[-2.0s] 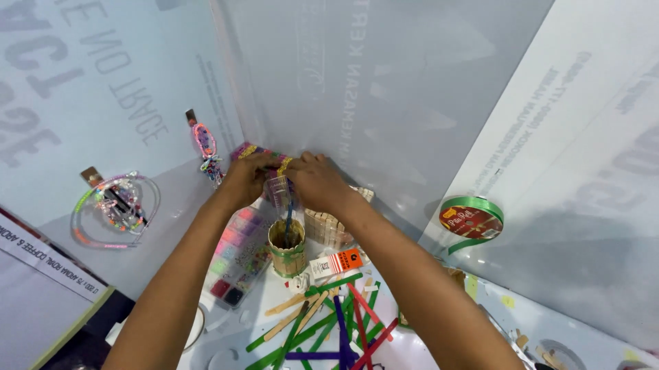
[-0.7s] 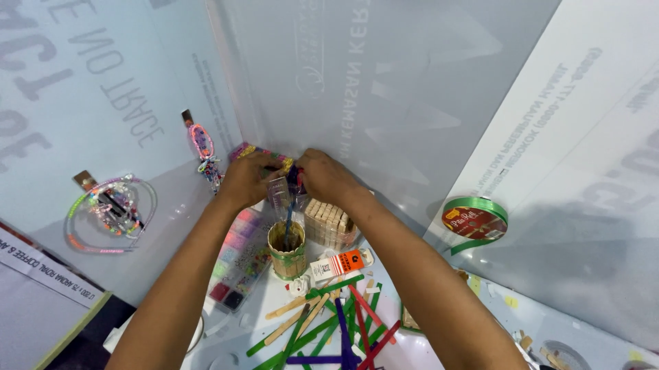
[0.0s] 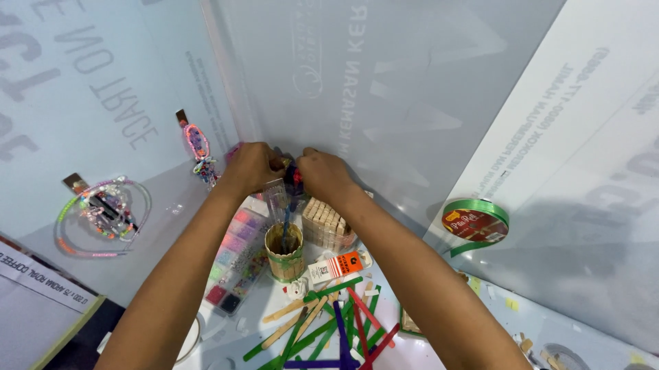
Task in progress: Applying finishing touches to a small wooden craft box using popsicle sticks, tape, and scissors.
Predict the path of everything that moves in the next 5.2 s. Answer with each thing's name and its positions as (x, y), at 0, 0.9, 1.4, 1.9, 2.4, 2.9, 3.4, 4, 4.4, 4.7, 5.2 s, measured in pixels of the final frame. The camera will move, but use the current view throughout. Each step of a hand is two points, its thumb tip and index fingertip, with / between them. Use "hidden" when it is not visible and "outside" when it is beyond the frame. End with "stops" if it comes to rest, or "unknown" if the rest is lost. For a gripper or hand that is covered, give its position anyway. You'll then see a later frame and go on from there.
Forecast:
yellow utility knife: hidden outside outside outside (355, 165) (341, 160) (338, 163) (380, 169) (457, 229) (549, 311) (560, 344)
left hand: (282, 171)/(280, 168) (282, 167)/(281, 156) (277, 176)/(277, 168) (276, 191)/(278, 173) (269, 183)/(275, 172) (265, 178)/(270, 167) (266, 178)/(271, 167) (277, 179)/(280, 169) (283, 180)/(286, 173) (273, 174)/(270, 161) (293, 184)/(290, 180)
right hand: (311, 173)/(307, 175) (456, 271)/(453, 278) outside outside (314, 171)/(307, 167) (301, 167)/(297, 166) (297, 168)/(293, 169) (331, 164)/(325, 160) (449, 228)/(445, 229) (547, 312)/(545, 320) (560, 347)/(563, 357)

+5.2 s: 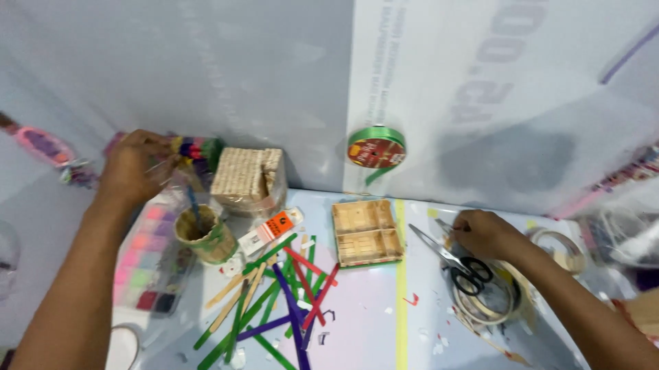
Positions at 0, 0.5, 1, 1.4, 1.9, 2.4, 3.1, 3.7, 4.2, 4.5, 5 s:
yellow popsicle stick: hidden (112, 129) (311, 200) (363, 230) (371, 251) (374, 235) (370, 254) stops
yellow utility knife: (453, 231) (475, 250) (485, 278) stops
left hand: (175, 160)/(170, 156) (45, 105)/(56, 115) (255, 183)/(259, 193) (322, 231)/(324, 232) (336, 258)/(338, 260) (336, 264)/(334, 249) (332, 265)/(339, 255) (335, 264)/(341, 256) (335, 264)/(342, 258) (334, 264)/(340, 258) (332, 265)/(337, 257)
right hand: (455, 233)/(459, 241) (445, 230)/(453, 225) (369, 229)/(355, 212) (406, 229)/(397, 225) (405, 242)/(399, 241) (412, 239)/(407, 236) (407, 250)/(406, 246) (406, 252)/(403, 246) (406, 253)/(404, 246) (406, 256)/(403, 247) (406, 256)/(398, 251)

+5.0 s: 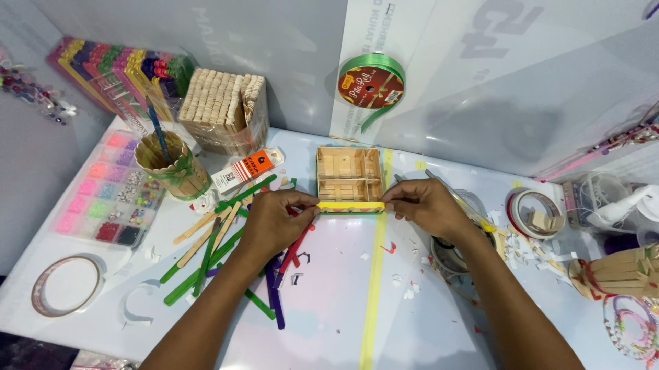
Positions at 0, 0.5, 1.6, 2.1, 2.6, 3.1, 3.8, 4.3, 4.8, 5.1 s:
yellow popsicle stick: (351, 206) (352, 204) (349, 204) (349, 206) (352, 205) (346, 207) (358, 214) (367, 216) (375, 212) (376, 212)
small wooden craft box with compartments: (350, 180) (350, 180) (350, 180) (350, 180) (350, 180) (348, 180) (354, 185) (356, 188) (361, 187) (362, 187)
red popsicle stick: (293, 249) (293, 249) (293, 249) (293, 249) (293, 249) (293, 249) (249, 189) (261, 192) stops
left hand: (312, 209)/(318, 201) (315, 207)/(319, 196) (311, 208)/(320, 201) (316, 210)/(325, 200) (307, 199)/(313, 181) (302, 206)/(300, 186) (292, 214)/(292, 209) (336, 221)/(342, 215) (335, 221)/(342, 219) (337, 222)/(342, 220)
right hand: (390, 206)/(382, 201) (391, 194)/(383, 188) (380, 202)/(372, 196) (376, 202)/(370, 195) (383, 196)/(380, 178) (345, 218)/(345, 202) (357, 221)/(357, 214) (363, 225)/(360, 215) (416, 187)/(407, 184) (409, 194)/(402, 191)

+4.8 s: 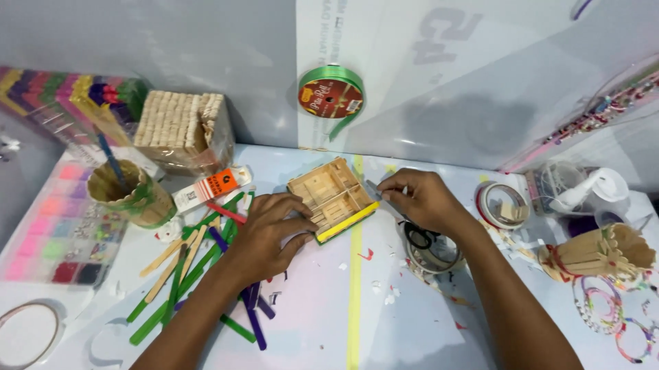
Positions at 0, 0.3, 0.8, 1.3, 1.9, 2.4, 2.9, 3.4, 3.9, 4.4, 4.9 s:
yellow popsicle stick: (347, 222) (349, 222) (347, 222) (347, 222) (338, 225) (336, 225) (337, 226) (338, 225) (338, 226) (352, 235) (368, 229)
small wooden craft box with compartments: (332, 198) (333, 198) (331, 197) (331, 197) (330, 199) (330, 198) (331, 199) (331, 199) (331, 200) (327, 215) (330, 224)
left hand: (309, 235)/(315, 232) (310, 236)/(315, 234) (312, 234)/(317, 233) (320, 240)/(320, 234) (302, 234)/(306, 227) (305, 234)/(308, 217) (310, 236)/(313, 227) (293, 217)/(301, 202) (290, 208)/(293, 193) (275, 199)/(282, 191) (294, 219)/(292, 189)
right hand: (386, 193)/(377, 190) (380, 201)/(372, 198) (378, 202)/(366, 201) (379, 204)/(367, 203) (380, 210)/(366, 207) (372, 220)/(364, 206) (361, 224)/(355, 217) (377, 197)/(376, 182) (356, 184)/(358, 183) (339, 186)/(337, 184) (349, 167)/(343, 158)

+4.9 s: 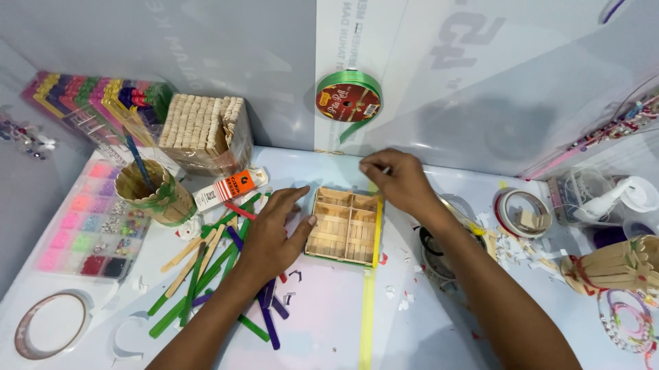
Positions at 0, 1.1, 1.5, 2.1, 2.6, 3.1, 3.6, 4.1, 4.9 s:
small wooden craft box with compartments: (345, 226) (352, 240) (359, 239) (358, 238) (357, 237) (351, 229) (355, 232) (343, 230) (336, 229)
left hand: (310, 220)/(308, 190) (327, 227)/(333, 213) (343, 242)/(349, 218) (331, 227)/(332, 217) (318, 229)/(309, 206) (318, 230)/(309, 202) (324, 228)/(333, 214) (294, 213)/(306, 204) (298, 222)/(307, 210)
right hand: (364, 170)/(359, 161) (408, 239)/(397, 222) (409, 245)/(392, 231) (405, 253)/(380, 240) (406, 246)/(404, 216) (397, 249)/(396, 218) (398, 248)/(397, 219) (393, 239)/(377, 230) (379, 228)/(371, 232)

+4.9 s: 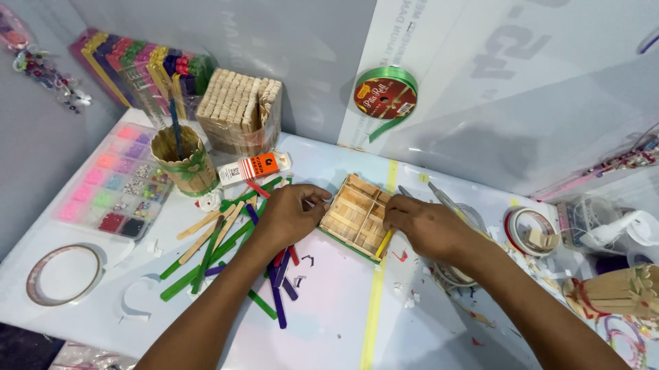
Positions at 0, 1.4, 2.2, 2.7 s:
yellow popsicle stick: (389, 233) (357, 218) stops
small wooden craft box with compartments: (359, 217) (376, 217) stops
left hand: (320, 208)/(328, 198) (347, 232)/(347, 194) stops
right hand: (397, 224)/(387, 228) (358, 210)/(358, 207) stops

